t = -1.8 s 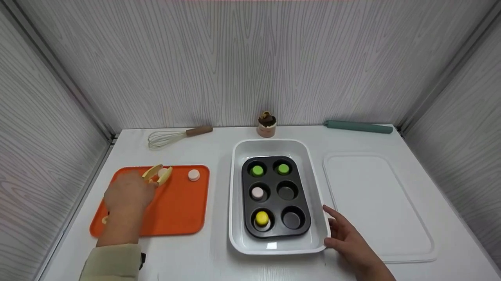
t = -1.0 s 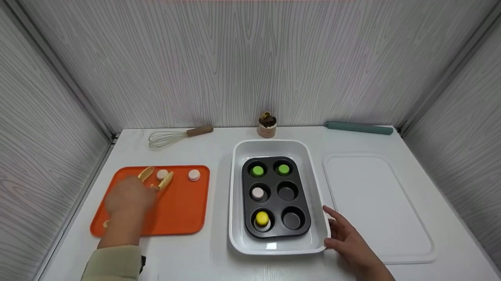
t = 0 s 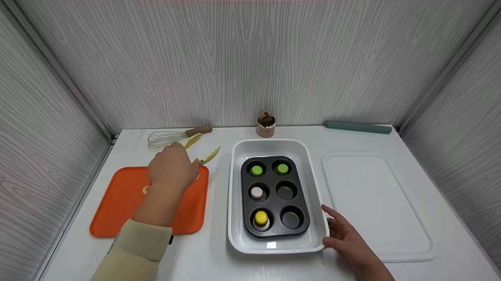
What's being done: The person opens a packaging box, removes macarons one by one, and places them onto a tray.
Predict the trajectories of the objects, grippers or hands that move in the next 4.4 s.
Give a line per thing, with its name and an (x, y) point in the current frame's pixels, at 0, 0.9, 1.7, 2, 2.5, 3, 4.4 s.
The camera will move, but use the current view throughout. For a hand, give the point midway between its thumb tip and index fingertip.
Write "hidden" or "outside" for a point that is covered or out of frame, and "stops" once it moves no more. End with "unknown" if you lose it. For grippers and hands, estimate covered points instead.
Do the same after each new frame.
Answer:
yellow tongs: (194, 153) (263, 161) (272, 169) (275, 169) (282, 171) (281, 171) (197, 144)
green macaron: (282, 169) (282, 169) (282, 169) (282, 169) (283, 167) (283, 166) (214, 130)
left hand: (185, 156) (254, 160) (263, 167) (265, 168) (269, 168) (266, 171) (188, 149)

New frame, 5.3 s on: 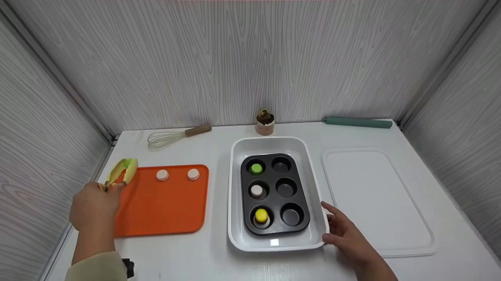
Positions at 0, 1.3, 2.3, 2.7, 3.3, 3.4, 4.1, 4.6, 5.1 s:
yellow tongs: (117, 176) (120, 185) (205, 187) (235, 206) (244, 222) (245, 222) (253, 222) (250, 223) (241, 217)
green macaron: (128, 163) (131, 177) stops
left hand: (111, 185) (114, 195) (196, 194) (222, 210) (232, 222) (233, 223) (241, 226) (239, 228) (228, 223)

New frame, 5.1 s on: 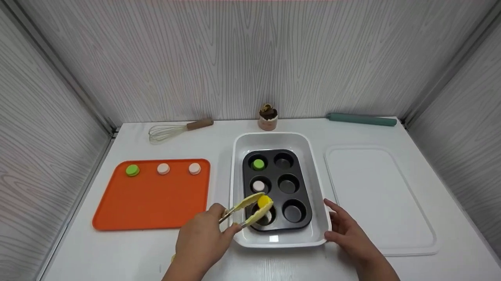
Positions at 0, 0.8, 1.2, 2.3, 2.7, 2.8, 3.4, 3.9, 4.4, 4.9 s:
yellow tongs: (243, 213) (177, 211) (169, 218) (169, 219) (176, 210) (183, 204) (227, 183) (247, 187) (252, 188) (256, 188)
yellow macaron: (265, 201) (201, 191) (189, 203) (190, 211) stops
left hand: (230, 219) (167, 220) (157, 229) (157, 233) (166, 221) (173, 213) (217, 189) (236, 192) (237, 193) (242, 191)

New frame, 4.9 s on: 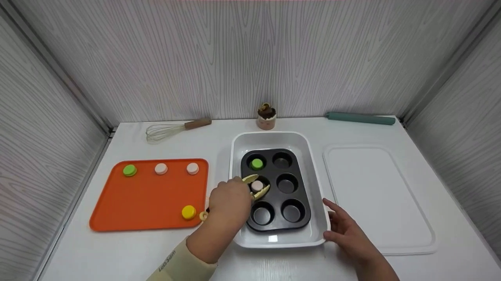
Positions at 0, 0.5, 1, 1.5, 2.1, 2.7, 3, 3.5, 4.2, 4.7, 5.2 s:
yellow tongs: (254, 188) (257, 189) (258, 189) (260, 189) (257, 188) (264, 184) (264, 186) (258, 186) (251, 177) (246, 180) (204, 179)
pale pink macaron: (257, 186) (257, 186) (257, 186) (257, 186) (257, 186) (262, 183) (263, 183) (262, 183) (263, 171) (260, 172) (223, 165)
left hand: (240, 191) (241, 193) (240, 189) (243, 192) (244, 190) (246, 175) (246, 187) (245, 188) (237, 182) (231, 186) (192, 188)

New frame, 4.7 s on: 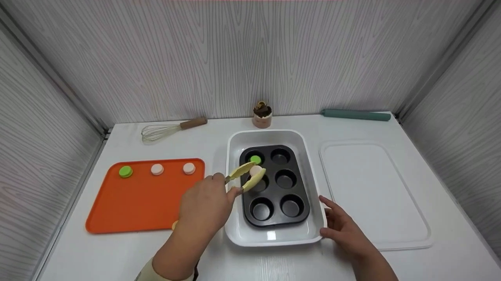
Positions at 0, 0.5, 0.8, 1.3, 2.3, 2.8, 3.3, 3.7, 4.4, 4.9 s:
yellow tongs: (242, 179) (200, 178) (176, 183) (136, 212) (131, 213) (180, 171) (225, 156) (239, 156) (247, 160) (254, 161)
pale pink macaron: (256, 171) (219, 165) (194, 169) (153, 198) (150, 211) stops
left hand: (227, 186) (188, 188) (162, 199) (128, 226) (122, 224) (169, 177) (212, 161) (226, 157) (236, 160) (241, 158)

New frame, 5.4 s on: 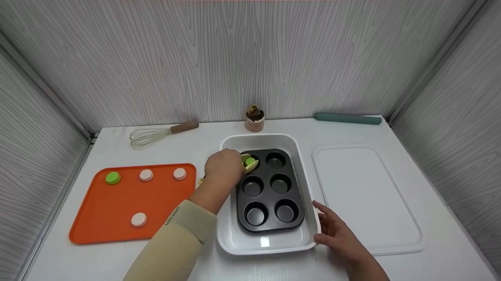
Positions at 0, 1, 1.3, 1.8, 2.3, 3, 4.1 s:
yellow tongs: (247, 165) (237, 165) (229, 167) (204, 174) (146, 181) (78, 219) hidden
green macaron: (250, 162) (250, 158) (244, 159) (223, 162) (166, 164) (100, 198) (91, 222)
left hand: (233, 163) (222, 168) (214, 171) (191, 180) (131, 190) (61, 231) unknown

